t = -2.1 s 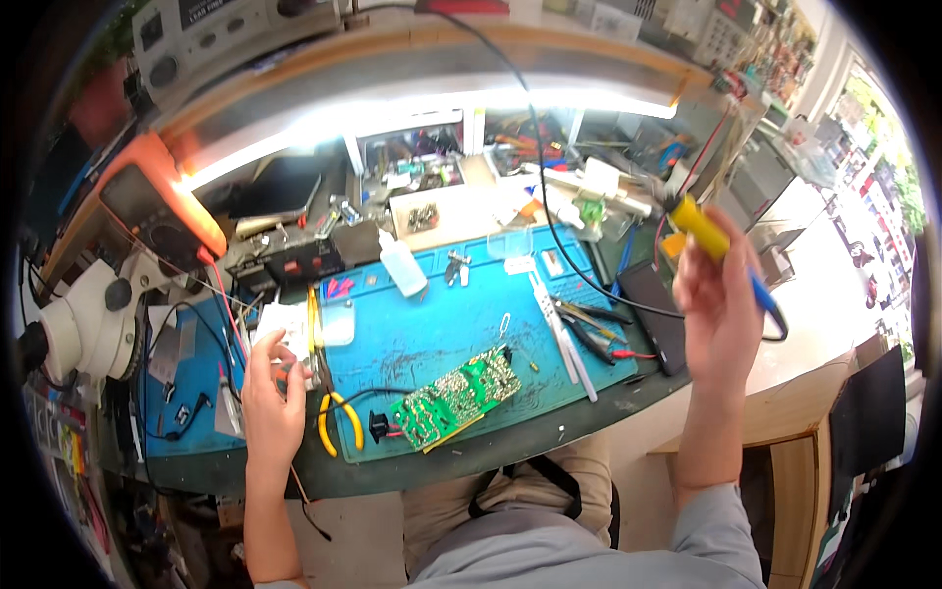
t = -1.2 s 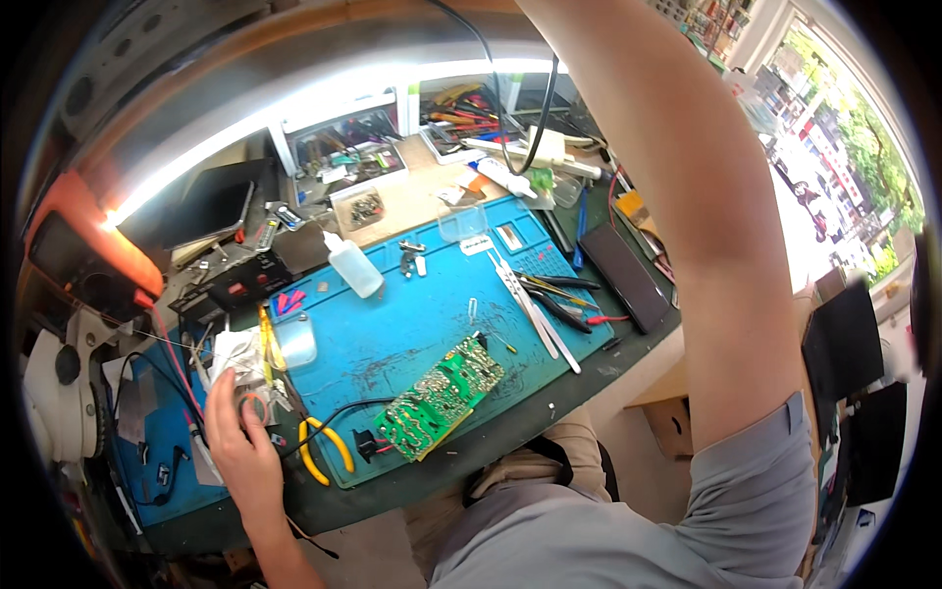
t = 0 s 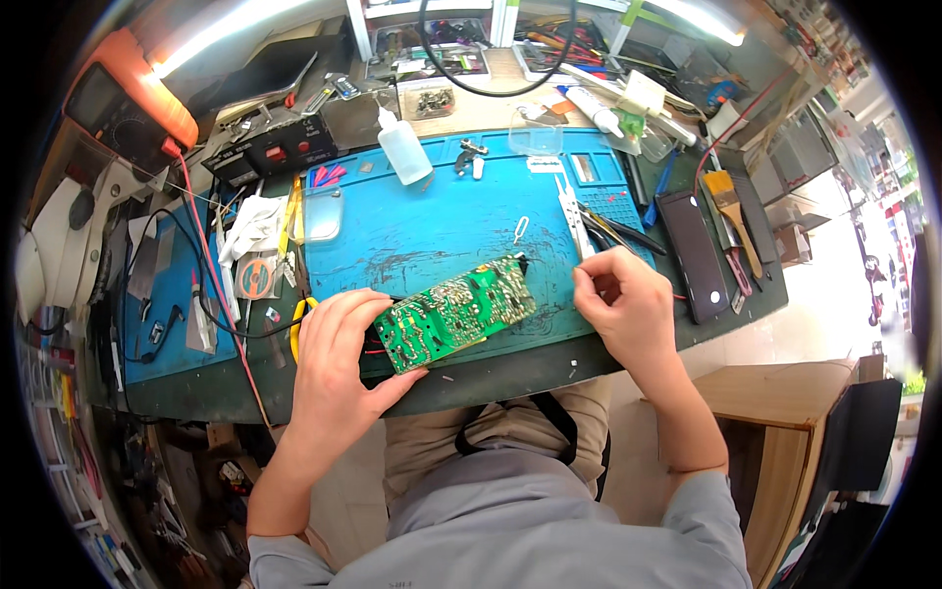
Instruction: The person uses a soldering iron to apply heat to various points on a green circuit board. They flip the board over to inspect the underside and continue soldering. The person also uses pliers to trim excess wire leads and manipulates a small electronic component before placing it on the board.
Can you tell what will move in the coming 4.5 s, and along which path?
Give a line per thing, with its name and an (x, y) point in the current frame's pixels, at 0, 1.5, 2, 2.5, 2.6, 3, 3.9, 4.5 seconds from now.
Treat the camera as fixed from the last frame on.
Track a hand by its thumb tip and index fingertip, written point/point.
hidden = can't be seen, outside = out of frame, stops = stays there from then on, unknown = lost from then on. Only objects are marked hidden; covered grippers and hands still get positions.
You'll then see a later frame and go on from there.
right hand: (574, 277)/(586, 276) (579, 279)/(574, 264) stops

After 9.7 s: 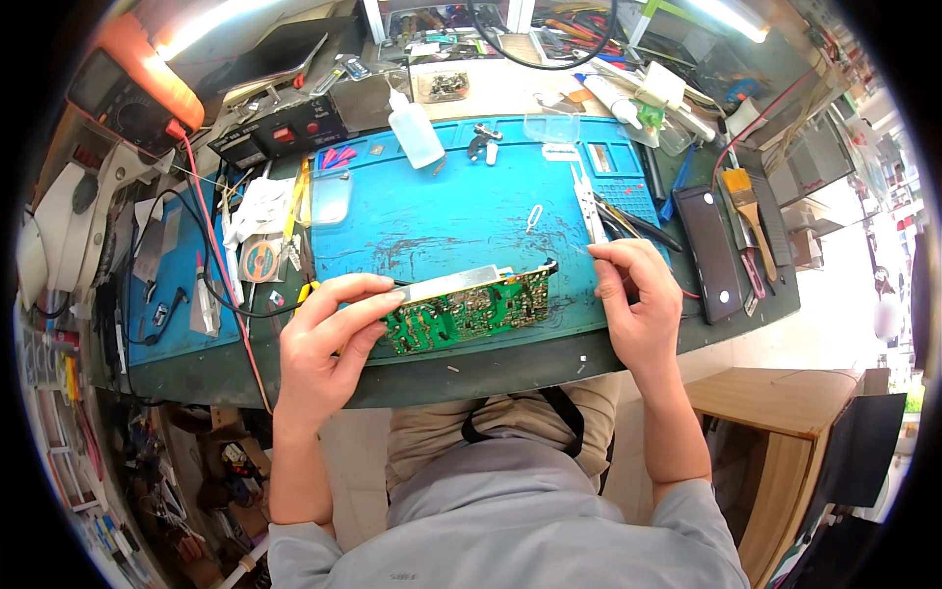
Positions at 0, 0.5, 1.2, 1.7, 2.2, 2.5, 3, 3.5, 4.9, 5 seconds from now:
green circuit board: (468, 311) (482, 354) (485, 360) stops
small electronic component with wire leads: (589, 250) (602, 287) (574, 350) (525, 407) (522, 406) (520, 407) (519, 412) (521, 410) (541, 390) (535, 365)
left hand: (381, 320)/(396, 297) (405, 399)/(413, 393) (410, 408)/(419, 398) (505, 421)/(503, 395) (498, 414)/(493, 404) (498, 416)/(496, 404) (497, 417)/(494, 413) (498, 417)/(495, 406) (437, 431)/(399, 398) (426, 422)/(370, 366)
right hand: (598, 262)/(595, 249) (608, 297)/(610, 282) (575, 355)/(584, 335) (534, 410)/(535, 390) (529, 406)/(529, 390) (530, 408)/(533, 390) (530, 411)/(528, 400) (533, 408)/(531, 397) (548, 396)/(555, 376) (550, 378)/(552, 354)

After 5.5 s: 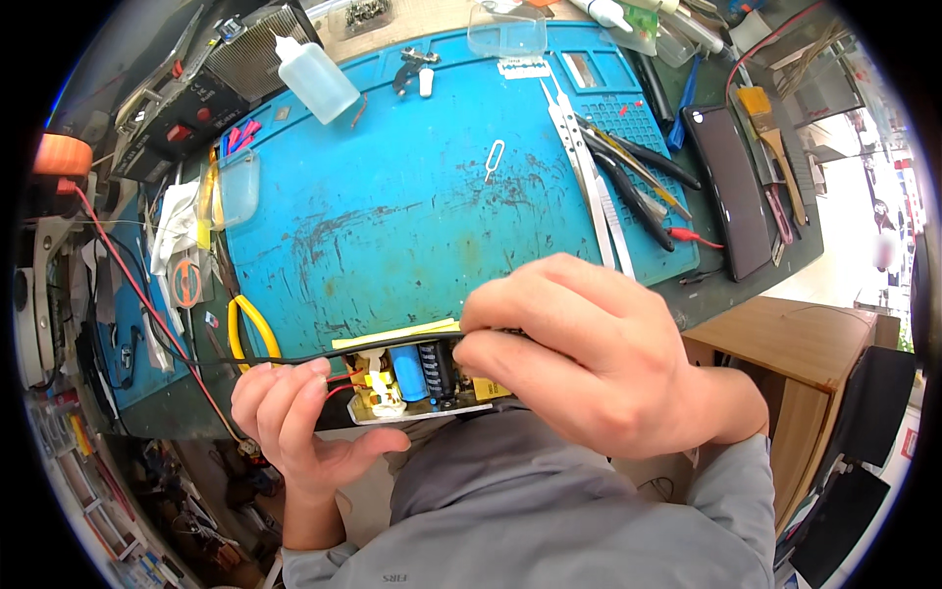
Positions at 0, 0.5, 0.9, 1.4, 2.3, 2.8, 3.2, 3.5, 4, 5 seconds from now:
green circuit board: (439, 371) (434, 370) (433, 369) (434, 367) (429, 368) (427, 372) (431, 367) (432, 365) (435, 360) (455, 353)
left hand: (412, 440)/(308, 370) (412, 418)/(322, 355) (410, 420)/(314, 351) (407, 421)/(308, 346) (403, 434)/(292, 347) (399, 444)/(279, 345) (398, 441)/(271, 335) (397, 438)/(270, 331) (396, 439)/(254, 296) (393, 444)/(235, 264)
right hand: (509, 372)/(490, 341) (497, 362)/(481, 332) (495, 358)/(480, 329) (502, 366)/(484, 336) (493, 382)/(511, 364) (493, 371)/(512, 358) (523, 369)/(502, 340) (529, 380)/(489, 339) (523, 351)/(482, 316) (524, 336)/(498, 318)

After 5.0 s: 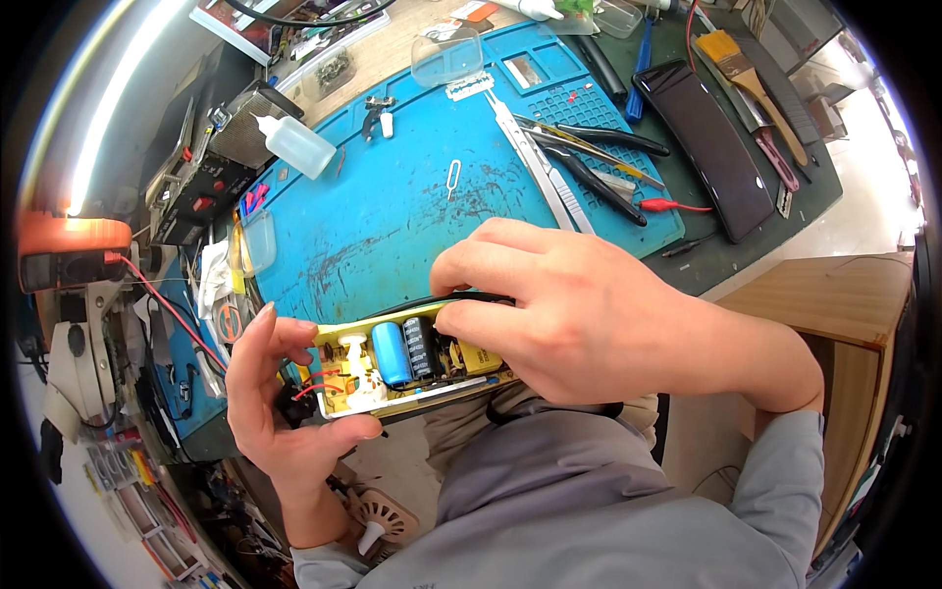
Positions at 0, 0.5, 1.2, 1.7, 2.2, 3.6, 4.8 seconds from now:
green circuit board: (419, 355) (414, 353) (401, 348) (412, 333) (409, 315) (415, 292) (400, 291)
left hand: (390, 438)/(257, 305) (379, 431)/(255, 295) (352, 424)/(241, 278) (341, 360)/(262, 241) (328, 296)/(304, 222) (403, 311)/(382, 276) (226, 394)/(226, 382)
right hand: (503, 337)/(469, 323) (496, 329)/(466, 315) (483, 340)/(482, 324) (496, 310)/(453, 303) (493, 264)/(448, 278) (443, 281)/(450, 204) unknown

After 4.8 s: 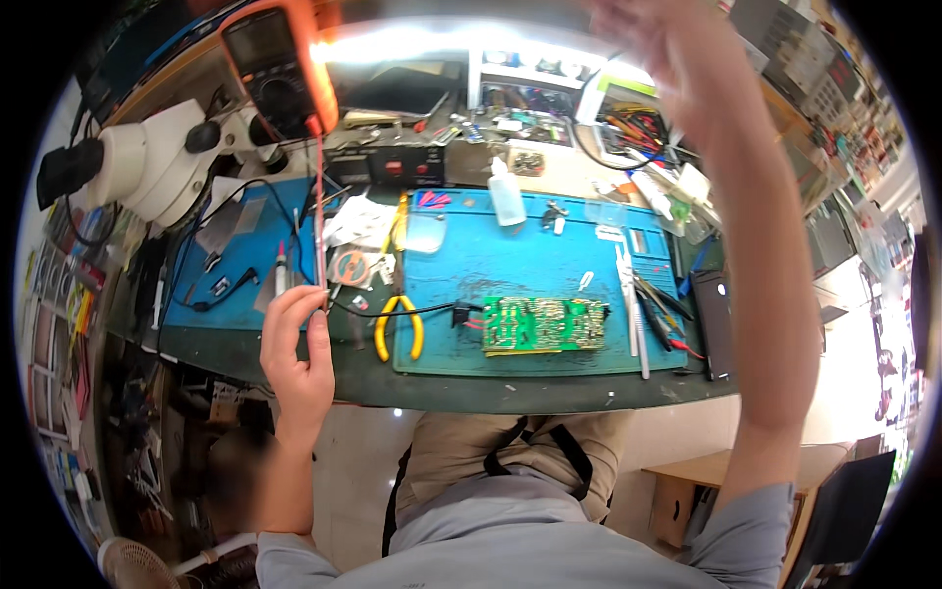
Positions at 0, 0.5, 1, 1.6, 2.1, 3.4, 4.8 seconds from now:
yellow and blue soldering iron: hidden hidden hidden (641, 239) (624, 302) (643, 412) (624, 408)
thin solder wire: (319, 250) (330, 237) (348, 173) (511, 226) (550, 349) (447, 265) hidden
left hand: (324, 312)/(330, 303) (321, 300)/(321, 277) (354, 235)/(369, 217) (476, 233)/(495, 215) (508, 352)/(536, 341) (509, 353)/(528, 343) unknown

